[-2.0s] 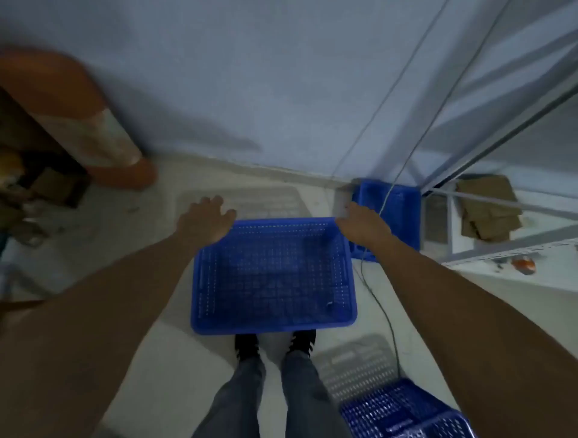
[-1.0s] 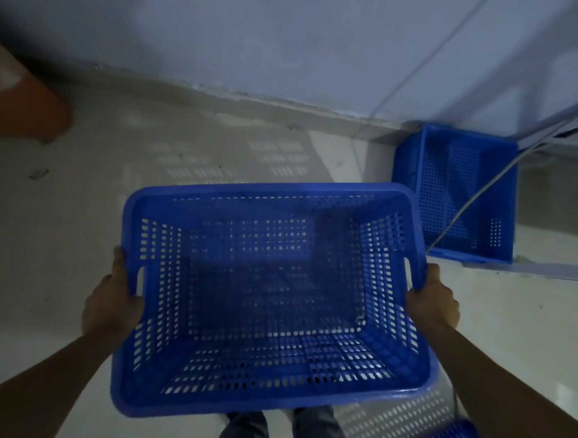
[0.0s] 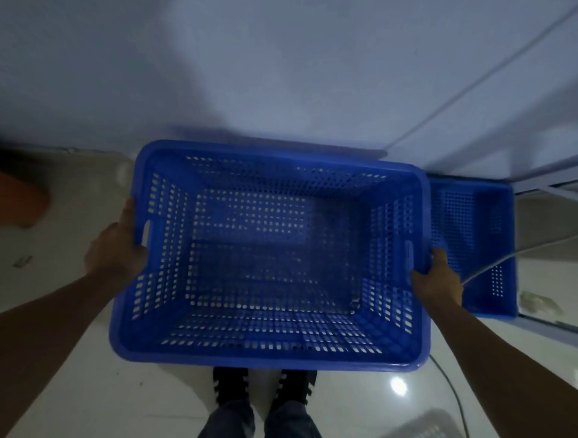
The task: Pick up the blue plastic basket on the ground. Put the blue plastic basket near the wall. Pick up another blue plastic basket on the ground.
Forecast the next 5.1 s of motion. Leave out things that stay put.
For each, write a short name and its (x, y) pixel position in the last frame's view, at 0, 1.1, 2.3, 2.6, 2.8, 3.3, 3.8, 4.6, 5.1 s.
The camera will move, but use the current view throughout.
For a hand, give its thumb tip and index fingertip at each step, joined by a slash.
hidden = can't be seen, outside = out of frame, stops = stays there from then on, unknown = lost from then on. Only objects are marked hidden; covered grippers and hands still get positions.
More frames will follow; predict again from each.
left hand: (136, 248)/(132, 193) (87, 53)/(87, 23) unknown
right hand: (416, 273)/(429, 255) (480, 112)/(474, 105) unknown

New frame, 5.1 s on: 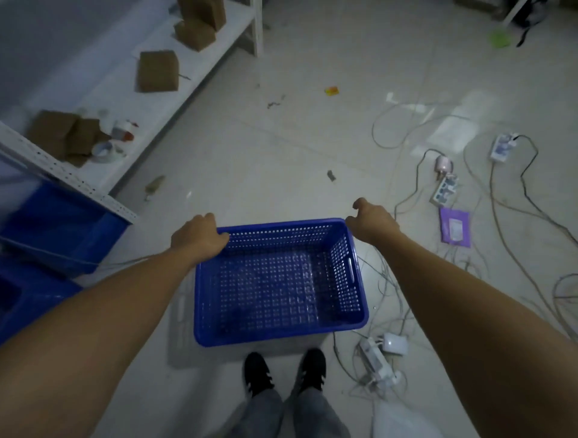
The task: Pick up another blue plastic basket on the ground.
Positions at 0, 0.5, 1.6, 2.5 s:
blue perforated plastic basket: (279, 282) (279, 278) (279, 268) outside
left hand: (228, 233)/(213, 230) (215, 276)/(203, 268) (202, 261)/(188, 232) unknown
right hand: (351, 218)/(358, 205) (345, 262)/(352, 250) (355, 253)/(360, 227) outside

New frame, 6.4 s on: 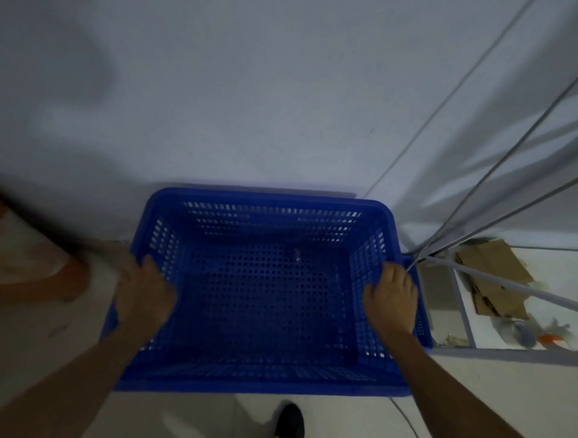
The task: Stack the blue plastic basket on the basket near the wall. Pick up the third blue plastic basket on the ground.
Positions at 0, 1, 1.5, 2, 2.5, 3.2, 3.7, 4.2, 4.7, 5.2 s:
left hand: (181, 288)/(161, 275) (254, 352)/(244, 378) (253, 357)/(245, 384) (255, 354)/(246, 381) (254, 352)/(245, 379) (256, 343)/(252, 360) (254, 348)/(245, 365) (203, 280)/(170, 304) unknown
right hand: (372, 289)/(384, 274) (270, 365)/(285, 390) (274, 366)/(278, 379) (281, 360)/(291, 380) (279, 360)/(287, 378) (279, 353)/(282, 366) (274, 355)/(283, 369) (251, 290)/(287, 277) unknown

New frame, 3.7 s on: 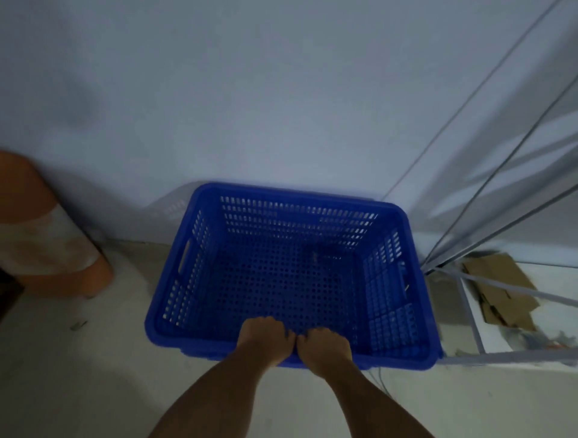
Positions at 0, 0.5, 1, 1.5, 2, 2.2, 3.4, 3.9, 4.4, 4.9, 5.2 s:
left hand: (284, 325)/(275, 341) (286, 218)/(256, 239) unknown
right hand: (302, 333)/(308, 347) (317, 230)/(336, 233) unknown

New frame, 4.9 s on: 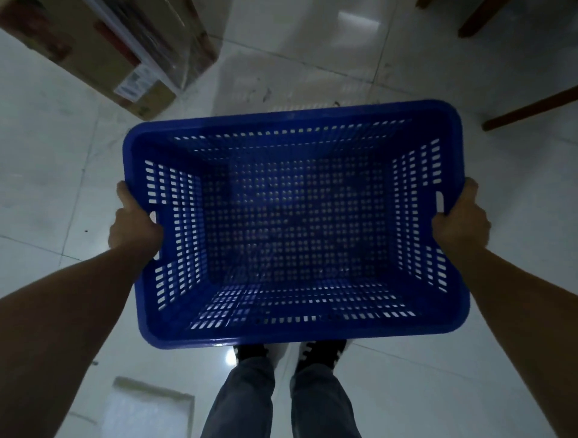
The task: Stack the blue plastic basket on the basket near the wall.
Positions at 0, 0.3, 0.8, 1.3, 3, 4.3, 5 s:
blue perforated plastic basket: (298, 226) (300, 224) (321, 187) hidden hidden hidden hidden
left hand: (159, 227)/(128, 185) (151, 223)/(125, 186) outside unknown
right hand: (442, 214)/(467, 178) (445, 203)/(460, 201) outside unknown

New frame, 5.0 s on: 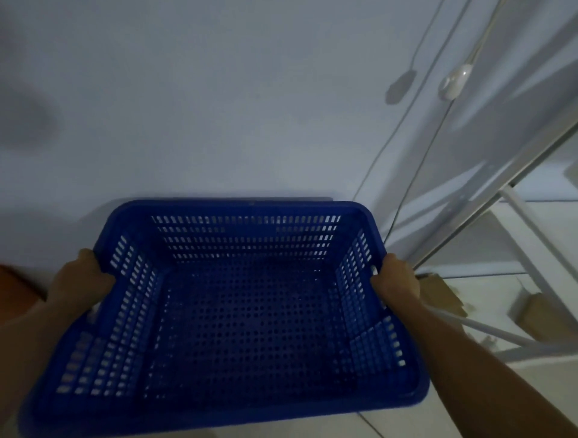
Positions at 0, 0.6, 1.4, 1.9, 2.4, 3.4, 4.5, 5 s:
blue perforated plastic basket: (237, 316) (244, 313) (247, 330) (250, 333) (243, 324) (247, 325) (247, 323) (248, 329)
left hand: (111, 274)/(89, 271) (119, 276)/(100, 268) (238, 364)/(219, 387) (236, 380)/(229, 404) (249, 365)/(239, 389) (250, 354)/(241, 382) (247, 350)/(240, 383) (238, 361)/(239, 382)
right hand: (377, 276)/(385, 270) (376, 266)/(387, 264) (256, 389)/(286, 416) (275, 375)/(294, 410) (282, 359)/(296, 392) (280, 371)/(292, 394) (281, 355)/(293, 387) (277, 364)/(292, 400)

